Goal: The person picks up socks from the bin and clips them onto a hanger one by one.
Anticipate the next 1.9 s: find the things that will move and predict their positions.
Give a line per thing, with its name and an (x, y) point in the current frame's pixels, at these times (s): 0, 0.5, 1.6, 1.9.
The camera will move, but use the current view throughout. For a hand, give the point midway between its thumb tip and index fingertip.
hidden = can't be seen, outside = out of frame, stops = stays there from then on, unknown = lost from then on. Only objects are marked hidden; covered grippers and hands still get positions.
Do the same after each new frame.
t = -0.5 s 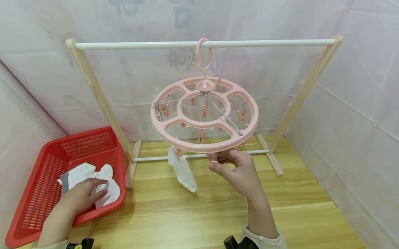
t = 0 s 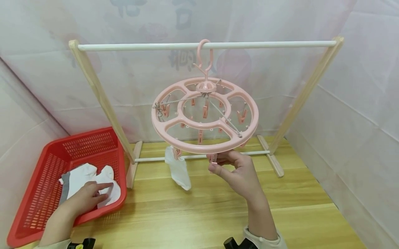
left hand: (115, 193) (118, 193) (104, 177) (107, 180)

